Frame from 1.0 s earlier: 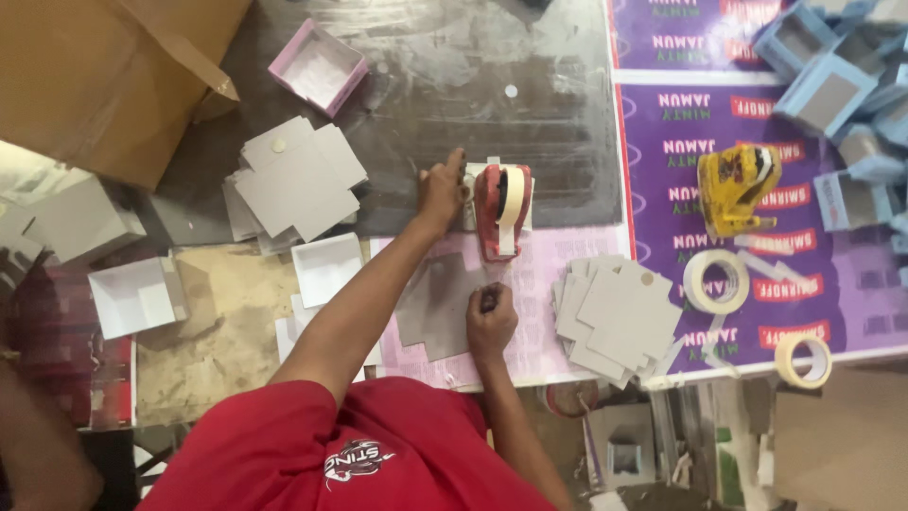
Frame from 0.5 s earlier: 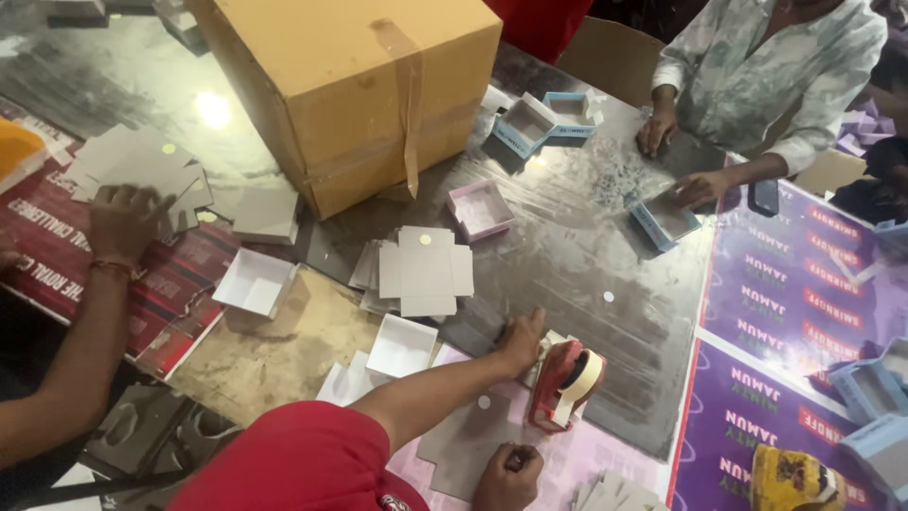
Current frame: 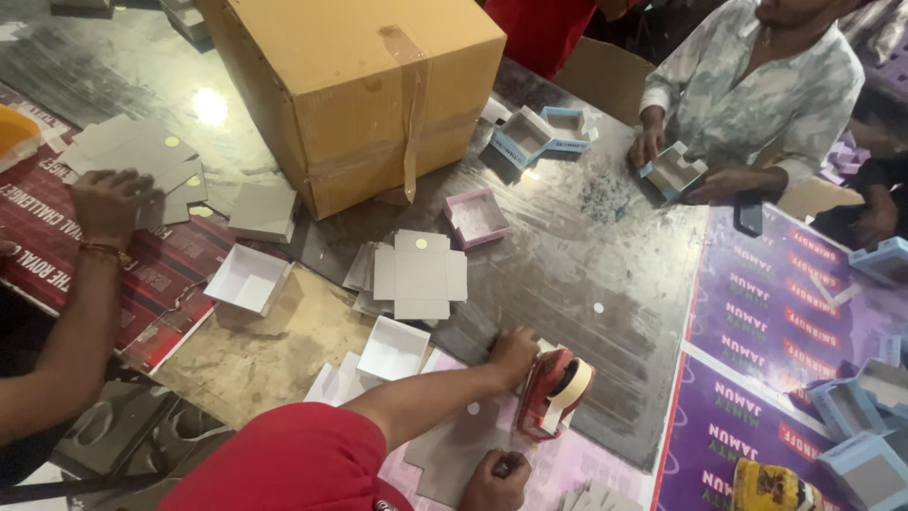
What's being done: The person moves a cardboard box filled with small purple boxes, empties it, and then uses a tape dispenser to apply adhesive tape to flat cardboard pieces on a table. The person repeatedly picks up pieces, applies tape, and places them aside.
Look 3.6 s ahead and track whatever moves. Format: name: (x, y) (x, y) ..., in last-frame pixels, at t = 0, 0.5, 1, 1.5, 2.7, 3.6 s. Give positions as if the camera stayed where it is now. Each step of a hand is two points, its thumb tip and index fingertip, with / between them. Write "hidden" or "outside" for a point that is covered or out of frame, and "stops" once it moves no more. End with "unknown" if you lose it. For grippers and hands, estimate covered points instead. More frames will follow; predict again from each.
left hand: (537, 355)/(536, 352) (539, 346)/(538, 336) (543, 343)/(539, 324) (529, 371)/(524, 322) (356, 478)/(396, 442) (365, 414)/(379, 382)
right hand: (501, 444)/(511, 451) (504, 444)/(514, 449) (500, 445)/(510, 450) (503, 440)/(512, 446) (397, 469)/(407, 424) (395, 439)/(374, 410)

